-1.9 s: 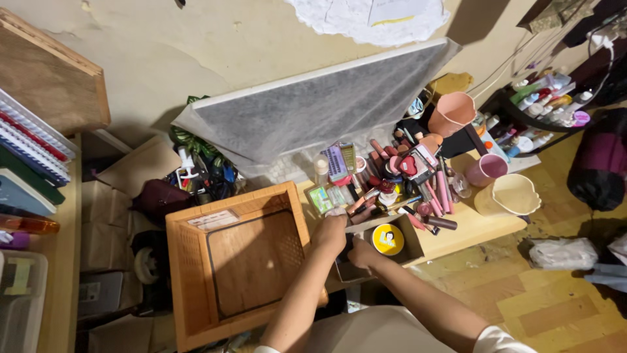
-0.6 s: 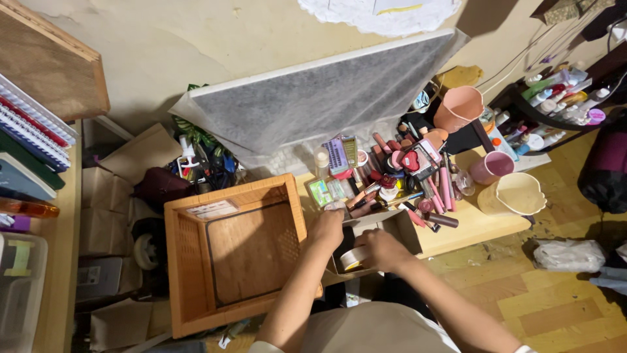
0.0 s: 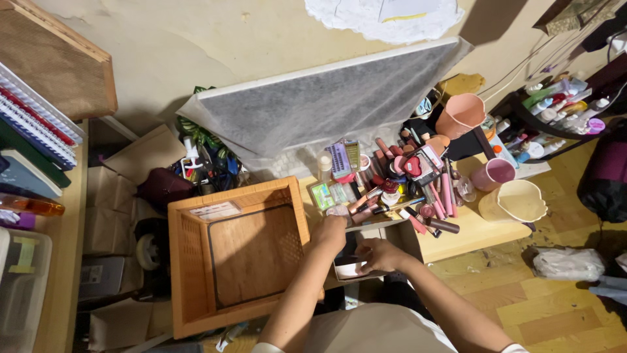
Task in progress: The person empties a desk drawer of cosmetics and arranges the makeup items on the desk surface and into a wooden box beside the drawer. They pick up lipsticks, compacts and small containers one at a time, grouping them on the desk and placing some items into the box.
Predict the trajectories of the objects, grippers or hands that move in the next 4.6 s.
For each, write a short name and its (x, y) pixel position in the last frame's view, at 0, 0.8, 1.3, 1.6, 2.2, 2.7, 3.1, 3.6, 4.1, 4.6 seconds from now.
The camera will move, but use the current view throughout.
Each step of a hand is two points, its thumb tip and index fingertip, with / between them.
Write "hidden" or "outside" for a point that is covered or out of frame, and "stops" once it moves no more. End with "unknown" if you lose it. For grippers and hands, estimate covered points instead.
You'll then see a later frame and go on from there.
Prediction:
black round compact: hidden hidden hidden hidden hidden hidden (362, 166) (317, 191) (318, 199) (317, 200)
left hand: (335, 230)/(341, 228) (326, 223)/(330, 223) (349, 195)/(343, 189) (348, 203)/(343, 195) (336, 217)/(330, 211) (329, 223)/(322, 218) (338, 205)/(330, 196) (319, 199)/(309, 192) (320, 205)/(311, 200) (320, 205)/(311, 201)
right hand: (359, 274)/(356, 254) (367, 243)/(363, 232) (428, 174)/(423, 167) (398, 169)/(412, 150) (366, 168)/(365, 150) (344, 171)/(343, 135) (365, 159)/(363, 163) (362, 179)/(357, 188) (327, 165)/(336, 160) (323, 172)/(339, 172)

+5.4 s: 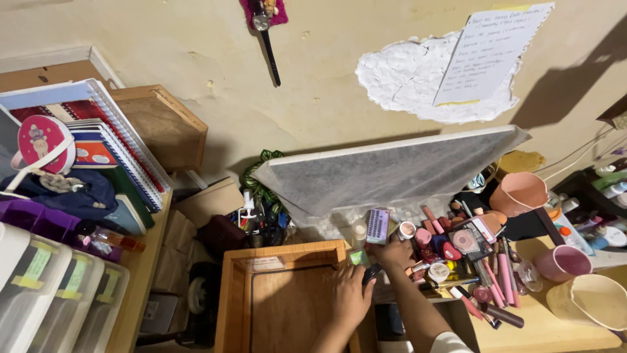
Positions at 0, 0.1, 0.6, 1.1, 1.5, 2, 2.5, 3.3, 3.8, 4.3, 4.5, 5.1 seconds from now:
black round compact: (371, 274) (371, 273) (373, 273) (374, 276) (402, 300) (395, 298) (413, 301) (408, 323) (412, 319) stops
pink round compact: (380, 247) (379, 248) (393, 249) (427, 268) (426, 297) (416, 315) (431, 294) (427, 313) (425, 315) (429, 318) stops
left hand: (374, 279)/(365, 273) (374, 280)/(364, 274) (375, 278)/(366, 272) (377, 274)/(370, 263) (394, 286)/(400, 278) (389, 288)/(392, 277) (404, 292)/(405, 282) (385, 306)/(387, 298) (384, 306)/(388, 304) (386, 306)/(390, 305) (385, 306)/(392, 304) (383, 297)/(386, 297)
right hand: (362, 246)/(393, 232) (363, 248)/(397, 231) (385, 235)/(399, 243) (432, 259)/(429, 258) (423, 308)/(428, 281) (418, 308)/(421, 290) (437, 292)/(429, 283) (412, 314)/(421, 301) (412, 309)/(416, 300) (415, 319)/(421, 308) (416, 319)/(426, 303) (414, 320)/(427, 311)

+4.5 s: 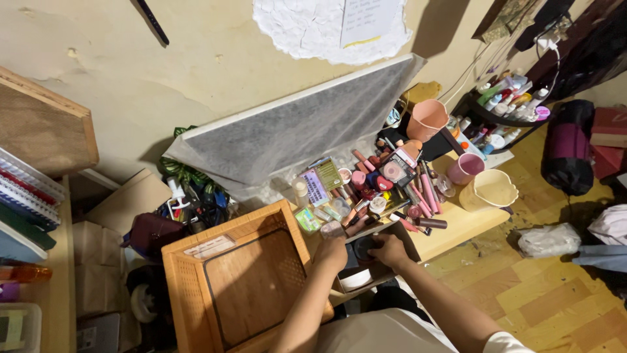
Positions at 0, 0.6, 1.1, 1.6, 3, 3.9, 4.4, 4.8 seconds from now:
pink square blush compact: (396, 169) (396, 169) (396, 169) (394, 170) (396, 169) (395, 230) (391, 239) (381, 240)
left hand: (337, 247)/(343, 244) (334, 241)/(336, 240) (324, 227)/(324, 217) (310, 225)/(312, 219) (328, 217)/(326, 217) (363, 239)/(360, 227) (363, 269)/(364, 264) (363, 272)/(364, 266)
right hand: (364, 250)/(370, 234) (363, 251)/(372, 240) (425, 204)/(419, 204) (389, 185)/(402, 172) (404, 186)/(404, 179) (402, 233)/(403, 231) (388, 242)/(391, 242) (384, 247)/(381, 244)

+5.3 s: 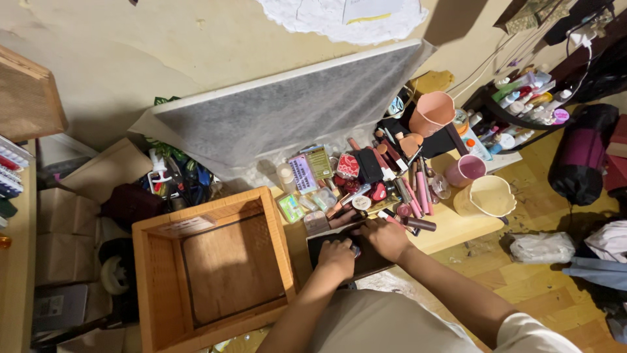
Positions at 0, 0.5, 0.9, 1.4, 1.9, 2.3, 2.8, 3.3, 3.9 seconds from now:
pink square blush compact: (357, 231) (355, 232) (357, 232) (356, 233) (338, 236) (345, 231) stops
left hand: (346, 266)/(347, 259) (340, 243)/(341, 241) (352, 250)/(344, 248) (342, 254)/(343, 252) (326, 238)/(326, 230) (337, 226)/(339, 221) (337, 234)/(352, 211) (323, 223)/(322, 213) (323, 219)/(323, 213)
right hand: (370, 237)/(357, 230) (370, 239)/(356, 231) (370, 238)/(364, 230) (370, 238)/(364, 230) (351, 242)/(345, 236) (356, 241)/(348, 233) (364, 234)/(362, 227) (360, 185)/(383, 165) (384, 163)/(384, 160)

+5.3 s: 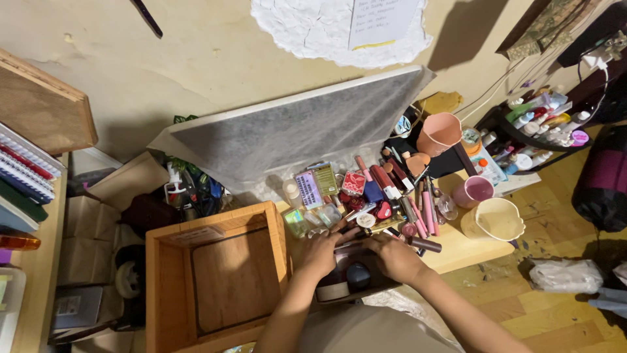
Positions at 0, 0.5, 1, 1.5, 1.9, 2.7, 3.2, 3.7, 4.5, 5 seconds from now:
black rectangular compact: (357, 246) (344, 249) (346, 248) (345, 249) (346, 250) (352, 249) stops
blue square compact: (373, 191) (373, 191) (373, 191) (373, 191) (373, 191) (373, 192) (396, 205) (370, 268) (355, 280) (357, 281)
left hand: (329, 251)/(338, 239) (328, 257)/(338, 243) (339, 262)/(353, 230) (341, 260)/(356, 228) (343, 261)/(350, 234) (343, 261)/(342, 247) stops
right hand: (377, 259)/(365, 247) (354, 260)/(344, 251) (354, 258)/(353, 252) (360, 259)/(356, 252) (360, 255)/(360, 247) (364, 201)/(380, 191) (395, 212)/(396, 203) (379, 273)/(376, 259) (362, 284)/(350, 272) (367, 283)/(355, 270)

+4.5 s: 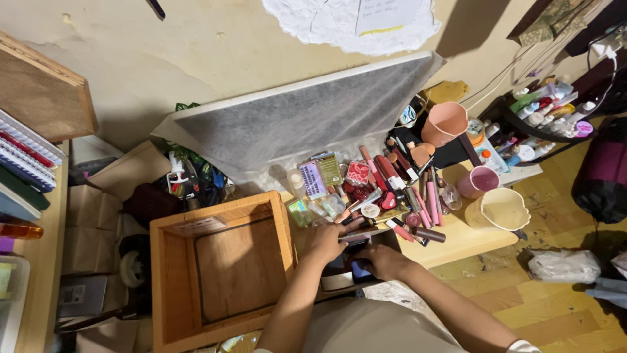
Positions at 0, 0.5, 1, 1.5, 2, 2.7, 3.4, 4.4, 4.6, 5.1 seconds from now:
blue square compact: (361, 268) (362, 268) (363, 271) (362, 268) (327, 263) stops
left hand: (346, 246)/(346, 232) (346, 245)/(345, 232) (333, 220)/(334, 214) (324, 225)/(330, 216) (321, 231)/(333, 217) (324, 230)/(334, 220) (327, 233)/(333, 226) (318, 214)/(318, 203) (319, 219)/(318, 207) (326, 217)/(320, 197)
right hand: (366, 271)/(354, 259) (371, 270)/(359, 258) (374, 263)/(365, 257) (368, 270)/(368, 258) (330, 257)/(337, 259) (347, 265)/(348, 258) (368, 250)/(365, 238) (362, 199)/(365, 191) (335, 183)/(341, 165) (352, 167)/(354, 145)

